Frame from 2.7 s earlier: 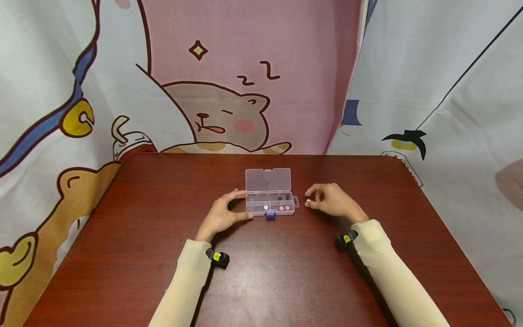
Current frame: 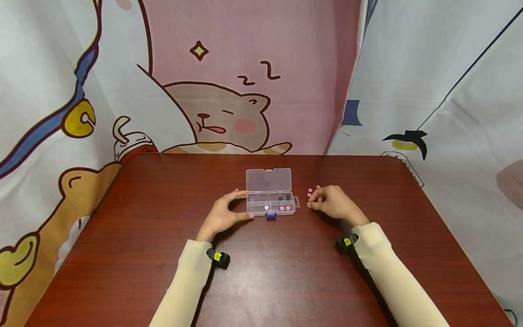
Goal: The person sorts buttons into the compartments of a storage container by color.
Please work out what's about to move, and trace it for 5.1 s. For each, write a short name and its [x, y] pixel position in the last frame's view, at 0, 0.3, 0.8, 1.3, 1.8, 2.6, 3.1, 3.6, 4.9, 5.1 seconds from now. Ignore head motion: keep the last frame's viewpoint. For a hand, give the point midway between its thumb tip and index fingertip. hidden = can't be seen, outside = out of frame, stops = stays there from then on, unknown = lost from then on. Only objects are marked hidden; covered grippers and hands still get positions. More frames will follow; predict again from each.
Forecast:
small white button: [309, 203] [309, 203] [308, 205] [309, 205] [308, 205] [307, 205] [308, 202] [308, 198] [289, 191] [285, 191]
right hand: [316, 205] [315, 205] [316, 206] [316, 207] [316, 207] [315, 208] [315, 205] [316, 200] [297, 194] [293, 193]

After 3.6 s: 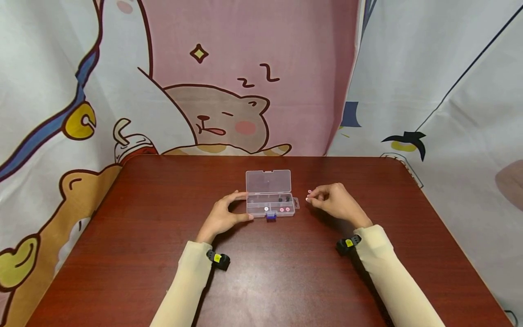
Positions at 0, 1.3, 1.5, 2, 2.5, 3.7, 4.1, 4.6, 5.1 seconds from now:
small white button: [307, 199] [288, 192] [285, 192] [286, 208] [286, 208] hidden hidden hidden hidden
right hand: [316, 201] [296, 195] [293, 194] [288, 193] [292, 199] [292, 207] stops

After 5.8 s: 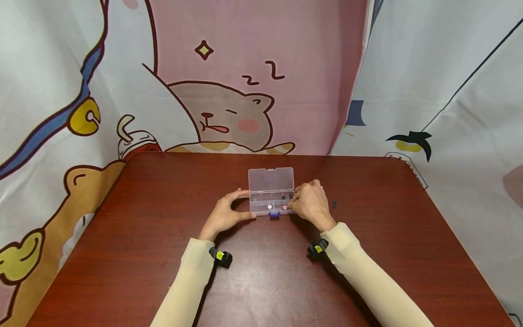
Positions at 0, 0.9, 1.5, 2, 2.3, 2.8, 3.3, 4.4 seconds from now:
small white button: hidden [288, 198] [277, 196] [265, 201] [264, 210] stops
right hand: [295, 206] [295, 199] [284, 197] [273, 200] [275, 200] [284, 193] [302, 189] [329, 194]

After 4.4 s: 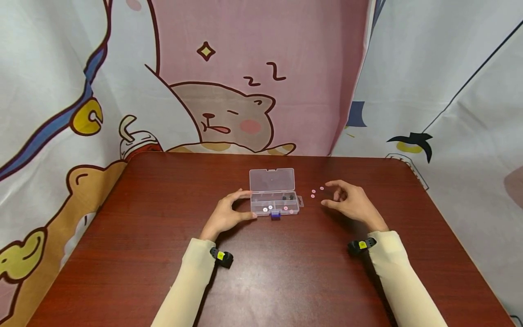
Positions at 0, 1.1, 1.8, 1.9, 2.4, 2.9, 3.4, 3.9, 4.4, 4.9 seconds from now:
right hand: [330, 194] [331, 204] [331, 204] [331, 204] [331, 206] [329, 207] [329, 207] [331, 205] [330, 200] [326, 198]

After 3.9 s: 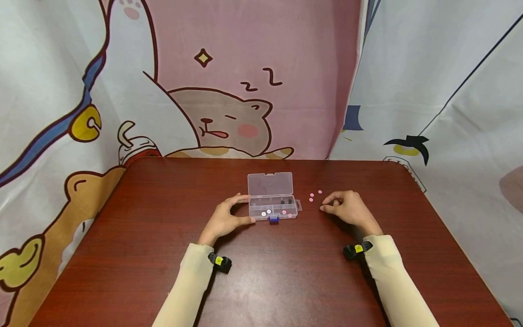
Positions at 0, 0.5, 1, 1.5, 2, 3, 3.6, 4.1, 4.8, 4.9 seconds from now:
small black button: [321, 205] [319, 201] [317, 199] [311, 199] [303, 201] [291, 195] [290, 201] hidden hidden hidden
right hand: [329, 208] [327, 203] [324, 201] [319, 201] [310, 203] [297, 197] [297, 195] [307, 191] [321, 197] [322, 199]

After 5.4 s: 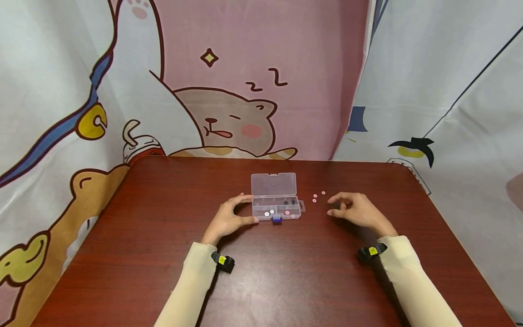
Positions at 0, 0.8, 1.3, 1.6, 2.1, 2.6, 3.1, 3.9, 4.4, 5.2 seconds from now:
small black button: [337, 209] [337, 209] [337, 211] [337, 211] [338, 212] [335, 210] [332, 206] [323, 200] [314, 197] [304, 194]
right hand: [335, 209] [344, 214] [345, 214] [345, 214] [345, 214] [342, 211] [340, 208] [330, 202] [322, 199] [310, 196]

